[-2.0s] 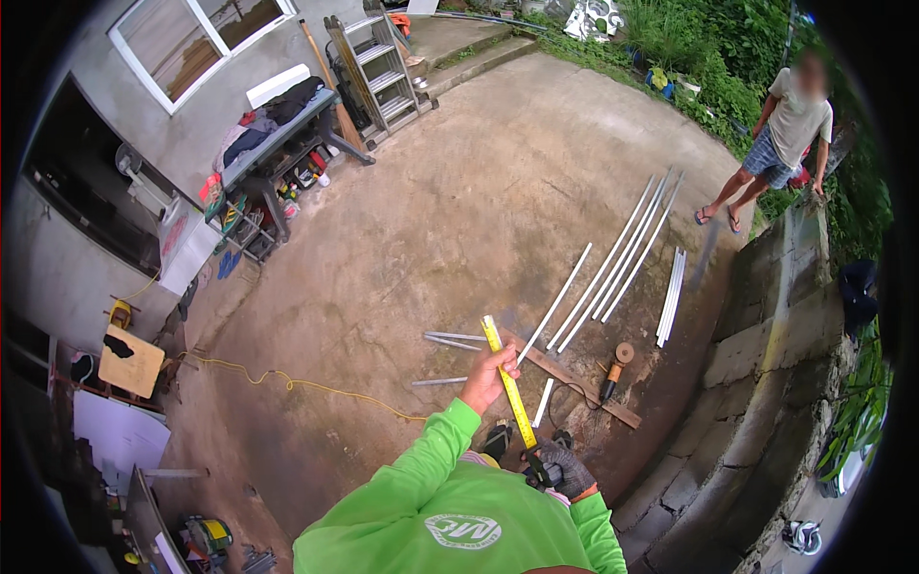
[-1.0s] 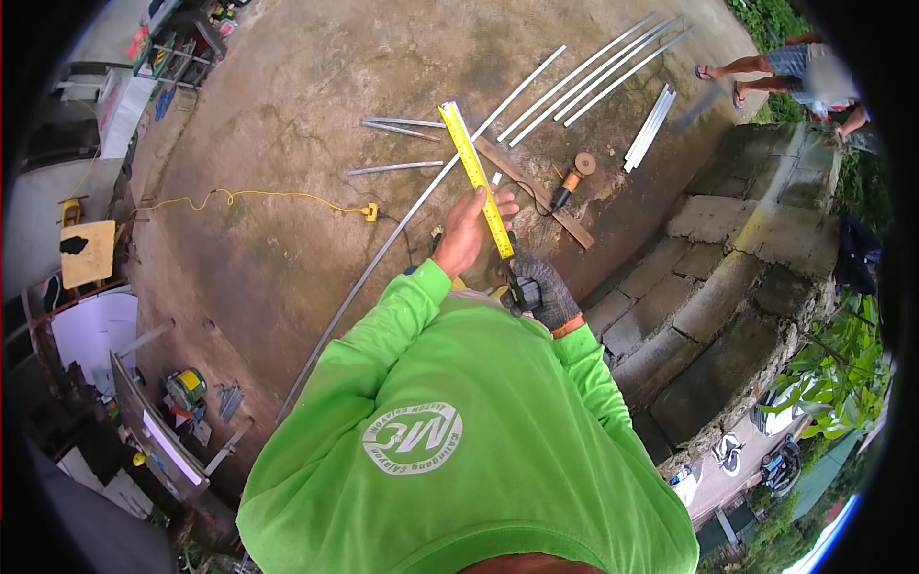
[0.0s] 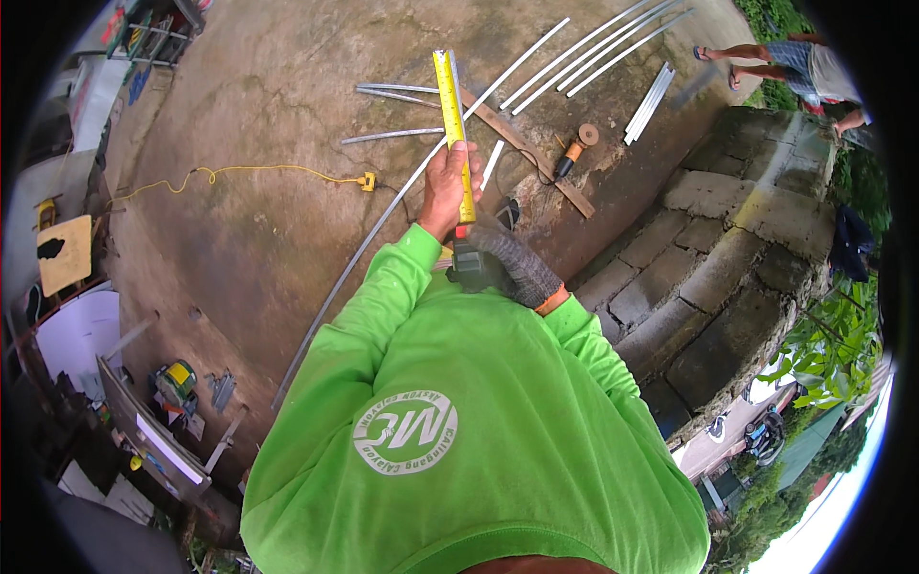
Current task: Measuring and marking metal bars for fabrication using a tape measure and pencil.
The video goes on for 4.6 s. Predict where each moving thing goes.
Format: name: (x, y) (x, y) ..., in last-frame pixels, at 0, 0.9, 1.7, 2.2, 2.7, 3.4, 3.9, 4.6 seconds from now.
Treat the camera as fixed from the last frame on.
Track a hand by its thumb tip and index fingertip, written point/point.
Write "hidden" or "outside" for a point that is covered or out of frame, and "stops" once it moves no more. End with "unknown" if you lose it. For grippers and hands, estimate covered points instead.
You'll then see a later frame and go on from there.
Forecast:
tape measure with yellow blade: (468, 263) (439, 237) (491, 206) (482, 209) (478, 183) (464, 155) (458, 157) (448, 170)
short galvanized metal bar: (462, 136) (445, 140) (507, 121) (503, 127) (489, 115) (480, 114) (482, 118) (480, 132)
orange pencil: (561, 142) (561, 142) (561, 142) (561, 142) (561, 142) (559, 141) (558, 140) (498, 103)
left hand: (461, 144)/(475, 150) (442, 142)/(452, 153) (503, 123)/(511, 135) (497, 128)/(505, 140) (485, 117)/(493, 126) (478, 116)/(482, 122) (479, 118)/(482, 124) (478, 132)/(480, 139)
right hand: (478, 231)/(462, 224) (576, 251)/(576, 251) unknown

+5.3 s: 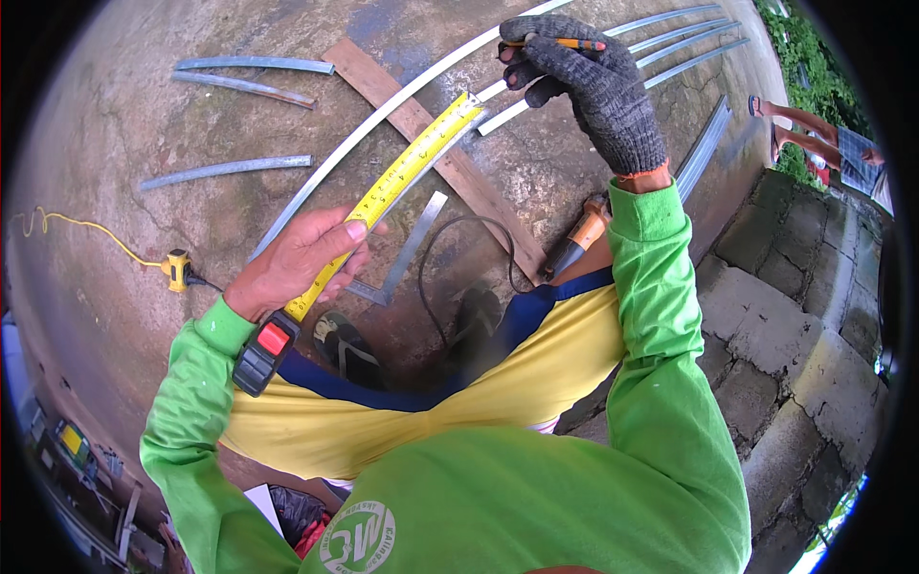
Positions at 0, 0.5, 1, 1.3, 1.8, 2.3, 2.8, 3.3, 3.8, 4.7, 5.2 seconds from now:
tape measure with yellow blade: (266, 352) (311, 347) (239, 342) (218, 358) (204, 386) (204, 386) (203, 370) (223, 353) (226, 357) (242, 368) (249, 363)
orange pencil: (557, 43) (509, 67) (525, 78) (530, 82) (566, 77) (483, 134) (459, 163) (446, 173) stops
left hand: (365, 227)/(382, 234) (366, 221)/(388, 228) (372, 217)/(396, 225) (374, 219)/(392, 226) (376, 220)/(370, 250) (372, 218)/(375, 241) (374, 212)/(373, 236) stops
right hand: (538, 45)/(513, 37) (484, 86)/(462, 64) (496, 111)/(481, 84) (502, 112)/(488, 83) (511, 84)/(493, 64) (456, 151)/(443, 135) (442, 179)/(428, 159) (434, 186)/(424, 168) (429, 186)/(421, 171) stops

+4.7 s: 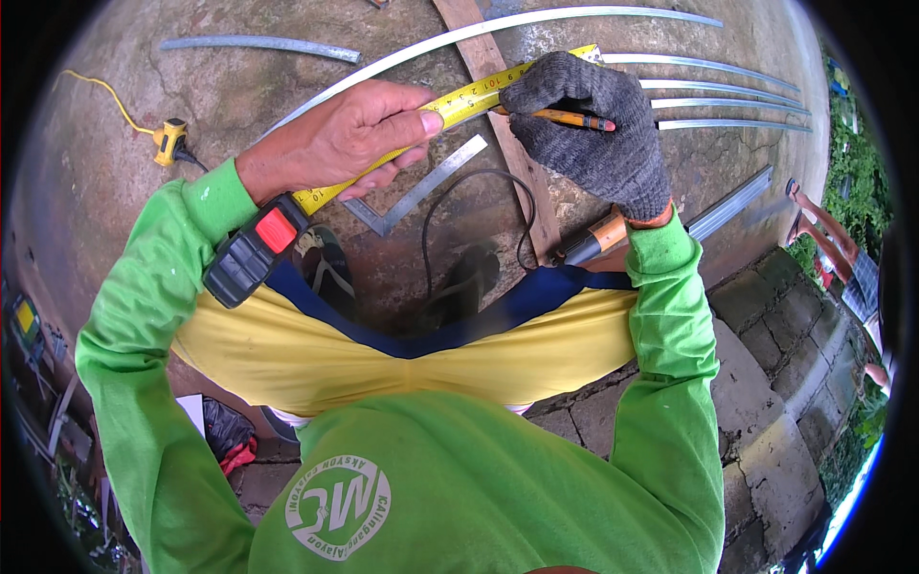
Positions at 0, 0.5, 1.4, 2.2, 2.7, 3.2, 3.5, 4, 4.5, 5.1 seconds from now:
tape measure with yellow blade: (256, 251) (254, 250) (254, 242) (259, 227) (357, 204) (452, 201) (511, 170) (582, 178) stops
short galvanized metal bar: (452, 125) (452, 125) (445, 122) (431, 93) (419, 25) (399, 63) (369, 53) (377, 39) (366, 13) outside
orange pencil: (554, 116) (554, 116) (548, 107) (625, 36) hidden hidden hidden hidden hidden hidden
left hand: (446, 121)/(428, 151) (444, 117)/(431, 148) (436, 114)/(440, 134) (427, 84)/(442, 98) (435, 57)/(429, 42) (437, 63)/(416, 74) (399, 25)/(393, 52) outside/(448, 15) outside/(416, 4) outside/(409, 5)
right hand: (517, 123)/(517, 104) (516, 122)/(516, 103) (509, 115)/(512, 98) (650, 48)/(606, 19) (441, 103)/(424, 103) (394, 178)/(418, 172) (488, 109)/(497, 132) (605, 145)/(609, 165) (418, 209)/(408, 189) (376, 223)/(368, 199)

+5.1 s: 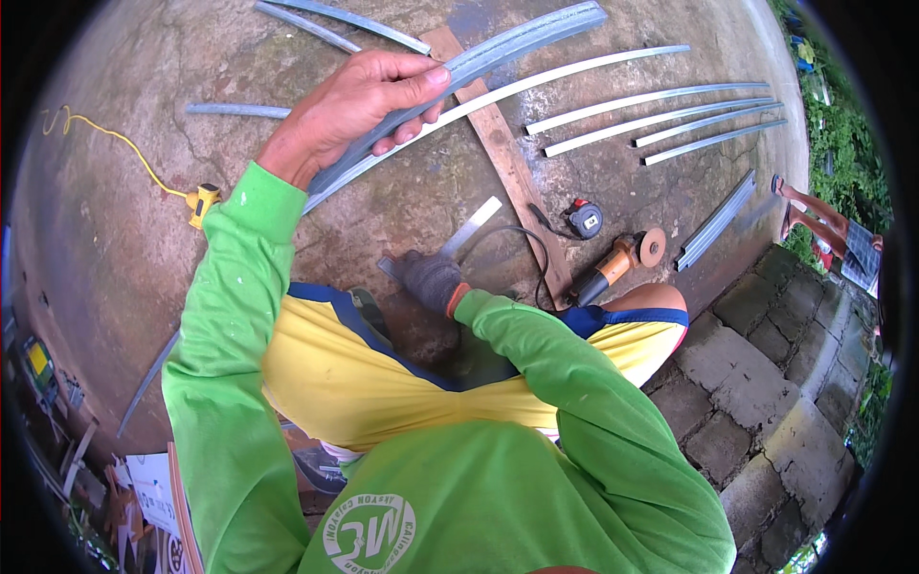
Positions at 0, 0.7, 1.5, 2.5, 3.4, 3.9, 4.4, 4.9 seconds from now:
short galvanized metal bar: (438, 82) (412, 63) (402, 44) (448, 59) (475, 87) (470, 87) (476, 90) (476, 93)
orange pencil: hidden (464, 228) (626, 131) (539, 151) hidden hidden hidden hidden
steel try square: (454, 244) (456, 230) (563, 83) outside (506, 37) (533, 52) (545, 57) (534, 59)
left hand: (449, 81)/(446, 100) (425, 43)/(440, 64) (401, 26)/(423, 42) (467, 66)/(466, 70) (481, 76)/(489, 96) (475, 84)/(486, 97) (474, 89)/(484, 100) (478, 88)/(491, 99)
right hand: (408, 282)/(397, 260) (460, 250)/(440, 194) (660, 100)/(649, 83) (547, 88)/(531, 85) (488, 112)/(489, 118) (491, 116)/(491, 111) (490, 124)/(493, 110) (485, 126)/(488, 115)

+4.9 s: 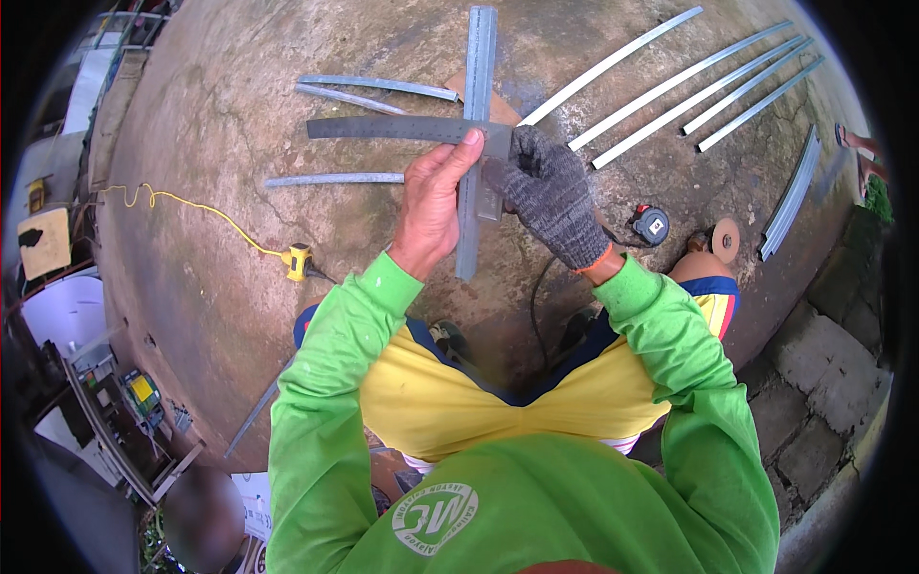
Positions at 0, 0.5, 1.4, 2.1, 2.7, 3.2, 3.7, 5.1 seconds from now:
short galvanized metal bar: (474, 141) (475, 137) (476, 137) (457, 154) (450, 151) (449, 138) (472, 147) (441, 144)
orange pencil: hidden hidden hidden (588, 190) (558, 171) (559, 152) (561, 113) (535, 129)
steel try square: (434, 131) (429, 128) (430, 128) (416, 131) (409, 110) (404, 105) (416, 114) (392, 116)
left hand: (472, 136)/(492, 141) (474, 141)/(487, 143) (477, 134)/(489, 148) (464, 142)/(470, 151) (462, 117)/(472, 123) (461, 113)/(470, 119) (483, 140)/(486, 143) (457, 136)/(464, 142)
right hand: (488, 168)/(493, 156) (490, 168)/(495, 156) (490, 166)/(490, 153) (587, 102)/(562, 102) (561, 157)/(559, 138) (589, 199)/(584, 190) (559, 123)/(554, 113) (527, 135)/(527, 115)

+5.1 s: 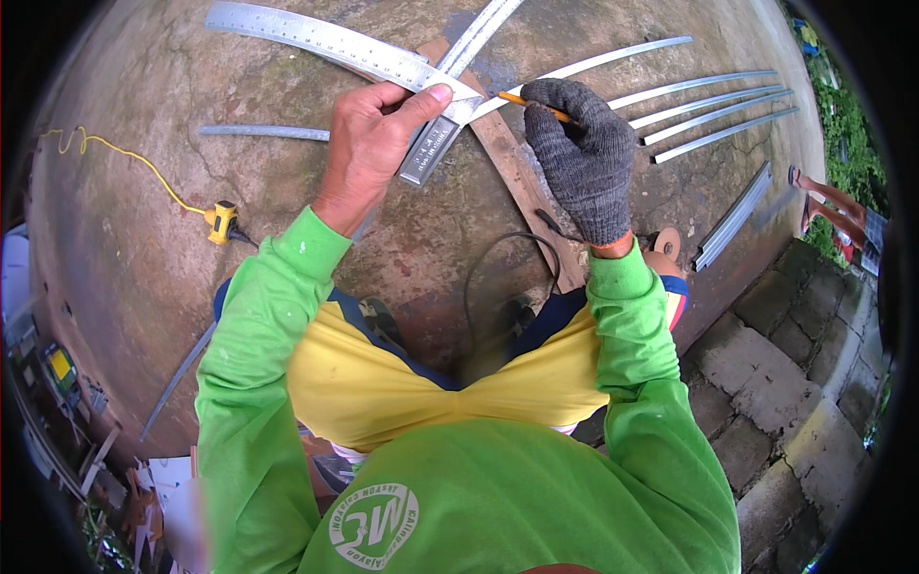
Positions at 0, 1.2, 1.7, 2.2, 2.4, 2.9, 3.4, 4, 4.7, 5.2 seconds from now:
short galvanized metal bar: (425, 100) (442, 103) (434, 103) (445, 101) (447, 103) (450, 104) (410, 84) (464, 90) (448, 67) (486, 77)
orange pencil: (533, 106) (509, 106) (519, 117) (515, 109) (518, 109) (507, 106) (555, 73) hidden hidden hidden
steel try square: (379, 59) (383, 63) (384, 61) (388, 59) (389, 60) (391, 60) (361, 42) (436, 34) (452, 48) (445, 53)
left hand: (448, 94)/(448, 104) (456, 109)/(454, 111) (452, 105)/(449, 110) (459, 105)/(457, 109) (461, 108)/(457, 110) (463, 112)/(460, 112) (428, 72)/(430, 90) (448, 84)/(464, 65) (439, 78)/(451, 61) (468, 80)/(484, 83)
right hand: (523, 110)/(527, 91) (506, 113)/(505, 87) (522, 127)/(519, 104) (518, 119)/(518, 96) (519, 119)/(520, 95) (509, 116)/(507, 86) (570, 104)/(553, 78) (519, 95)/(510, 102) (522, 106)/(519, 109) (493, 104)/(502, 104)

